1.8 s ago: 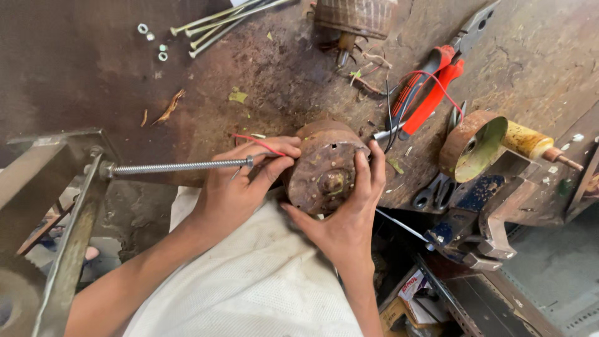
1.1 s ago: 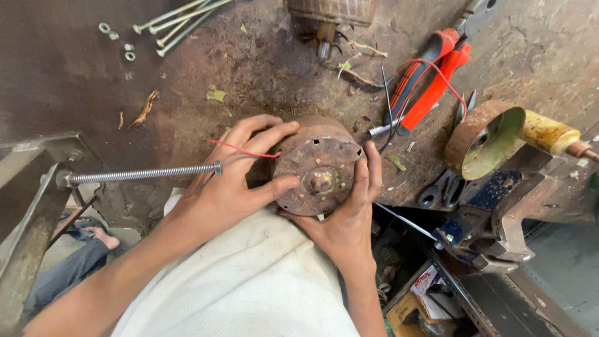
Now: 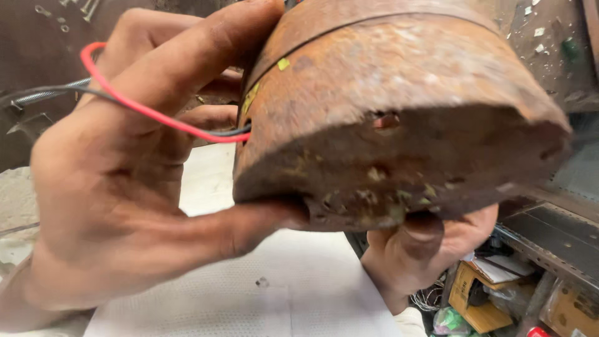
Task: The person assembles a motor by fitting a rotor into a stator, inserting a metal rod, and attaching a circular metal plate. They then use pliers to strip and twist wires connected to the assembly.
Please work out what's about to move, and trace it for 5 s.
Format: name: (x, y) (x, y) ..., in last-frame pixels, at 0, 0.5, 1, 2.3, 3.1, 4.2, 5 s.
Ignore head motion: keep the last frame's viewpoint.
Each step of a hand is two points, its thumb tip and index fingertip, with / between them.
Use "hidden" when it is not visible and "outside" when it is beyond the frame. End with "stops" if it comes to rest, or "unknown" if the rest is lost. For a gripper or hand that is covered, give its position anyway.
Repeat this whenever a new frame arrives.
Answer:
rusty motor stator with end cover and wires: (398, 112) (382, 115) (380, 93) (339, 65) (337, 74) (323, 86) (306, 89)
left hand: (298, 215)/(251, 3) (287, 302)/outside (314, 149)/(362, 36) (266, 140)/(312, 26) (262, 150)/(311, 42) (224, 126)/(268, 43) (187, 113)/(260, 53)
right hand: (412, 220)/(446, 137) (413, 201)/(456, 121) (422, 108)/(403, 58) (271, 173)/(502, 31) (256, 165)/(496, 35) (222, 168)/outside (234, 175)/(465, 44)

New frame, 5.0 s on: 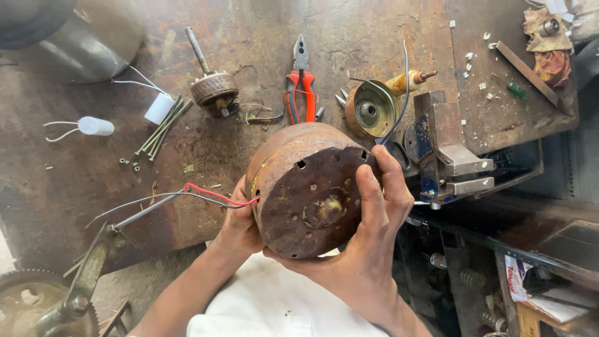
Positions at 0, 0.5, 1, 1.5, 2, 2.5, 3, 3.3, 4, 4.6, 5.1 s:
rusty motor stator with end cover and wires: (309, 190) (313, 196) (309, 194) (302, 197) (310, 200) (325, 195) (333, 197) (327, 192) (302, 191) (293, 188) (291, 179)
left hand: (239, 214)/(279, 168) (254, 211)/(296, 165) (254, 214)/(296, 164) (232, 219)/(272, 174) (238, 215)/(289, 166) (263, 233)/(300, 164) (305, 288)/(294, 177) (323, 254)/(278, 171) (291, 241)/(276, 161) (276, 216)/(261, 166) (279, 191)/(268, 158)
right hand: (271, 250)/(369, 171) (265, 252)/(363, 182) (265, 292)/(361, 179) (314, 241)/(373, 172) (318, 247)/(375, 173) (362, 241)/(353, 170) (379, 227)/(352, 189) (361, 226)/(335, 185) (311, 231)/(320, 172) (314, 218)/(318, 150) (315, 191)/(305, 157)

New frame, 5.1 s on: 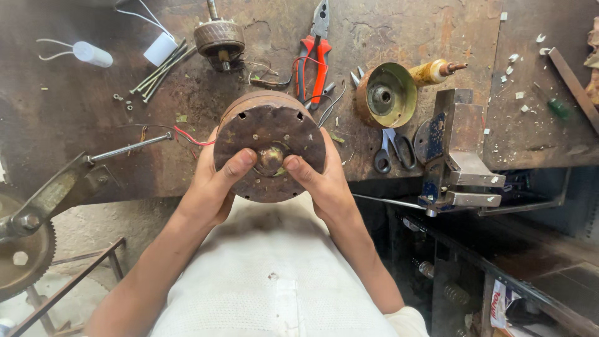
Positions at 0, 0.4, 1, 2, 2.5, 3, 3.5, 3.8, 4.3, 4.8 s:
rusty motor stator with end cover and wires: (270, 147) (226, 166) (229, 184) (216, 171) (227, 176) (238, 166) (266, 164) (280, 162) (292, 148) (276, 136)
long metal bolt: hidden hidden hidden (326, 152) (242, 223) (269, 215) (314, 197) (301, 143) (331, 124) (317, 132)
left hand: (248, 156)/(252, 119) (193, 192)/(218, 139) (211, 214)/(198, 165) (188, 187)/(199, 147) (219, 204)/(207, 154) (252, 206)/(212, 147) (277, 193)/(223, 144) (289, 190)/(252, 148) (282, 186)/(291, 150) (278, 157)/(287, 143)
right hand: (290, 165)/(294, 127) (316, 137)/(290, 114) (161, 88)/(144, 82) (327, 151)/(336, 143) (248, 234)/(280, 234) (272, 223)/(290, 221) (319, 204)/(325, 195) (326, 207)/(336, 176) (369, 126)/(327, 113) (335, 143)/(302, 142)

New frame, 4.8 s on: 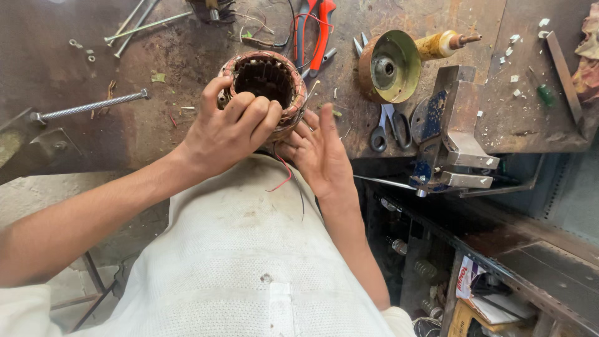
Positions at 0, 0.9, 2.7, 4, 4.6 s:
rusty motor stator with end cover and wires: (263, 94) (270, 89) (336, 117) (308, 113) (270, 115)
long metal bolt: (310, 94) (319, 107) (362, 125) (342, 116) (296, 118)
left hand: (264, 119)/(277, 103) (267, 127)/(277, 111) (141, 46)/(142, 27) (188, 100)/(189, 87) (198, 106)/(189, 84)
right hand: (331, 107)/(291, 105) (304, 125)/(294, 109) (352, 118)/(331, 107) (314, 118)/(309, 103) (276, 115)/(287, 99)

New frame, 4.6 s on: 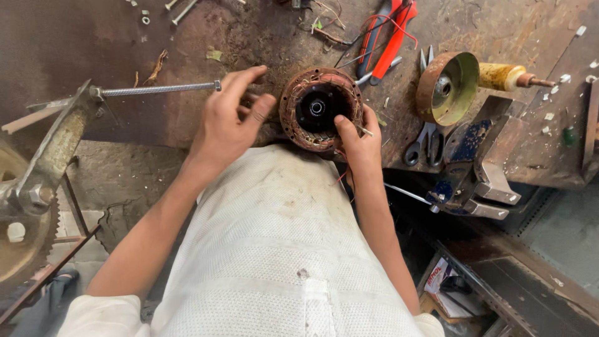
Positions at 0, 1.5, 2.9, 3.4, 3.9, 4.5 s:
rusty motor stator with end cover and wires: (320, 110) (308, 97) (297, 104) (297, 104) (298, 102) (306, 107)
rotor with steel shaft: outside outside outside outside (315, 52) (335, 122)
long metal bolt: (363, 129) (362, 116) (345, 137) stops
left hand: (272, 101)/(261, 71) (303, 110)/(285, 76) (255, 74)/(256, 63) (251, 49)/(253, 36) (267, 109)/(255, 81) (277, 106)/(271, 75)
right hand: (339, 119)/(349, 102) (345, 111)/(345, 96) outside unknown

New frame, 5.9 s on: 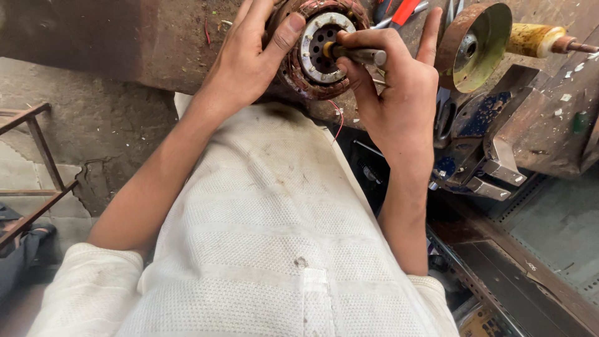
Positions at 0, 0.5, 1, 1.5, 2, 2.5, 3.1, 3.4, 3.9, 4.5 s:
rusty motor stator with end cover and wires: (320, 47) (319, 35) (312, 39) (311, 46) (316, 52) (315, 56) (322, 59) (346, 55) (315, 54) (310, 46)
rotor with steel shaft: (328, 49) (325, 37) (321, 44) (321, 44) (328, 44) (326, 47) (324, 49) (335, 52) (318, 56) (318, 56)
long metal bolt: (378, 73) (378, 73) (378, 73) (378, 73) (378, 73) (378, 73) (378, 73) (378, 73) (378, 73) (380, 102)
left hand: (297, 19)/outside (311, 39)/outside (312, 32)/outside (308, 40)/outside (320, 36)/outside (320, 36)/outside (312, 33)/(299, 42) (304, 45)/(292, 26) (302, 58)/outside (304, 68)/outside
right hand: (345, 56)/(353, 41) (339, 46)/(350, 26) (440, 93)/(444, 83) (373, 64)/(369, 47) (360, 48)/(372, 19) (365, 46)/(372, 20) (361, 52)/(368, 29) (362, 59)/(373, 29) (403, 85)/(413, 64) (371, 105)/(383, 90)

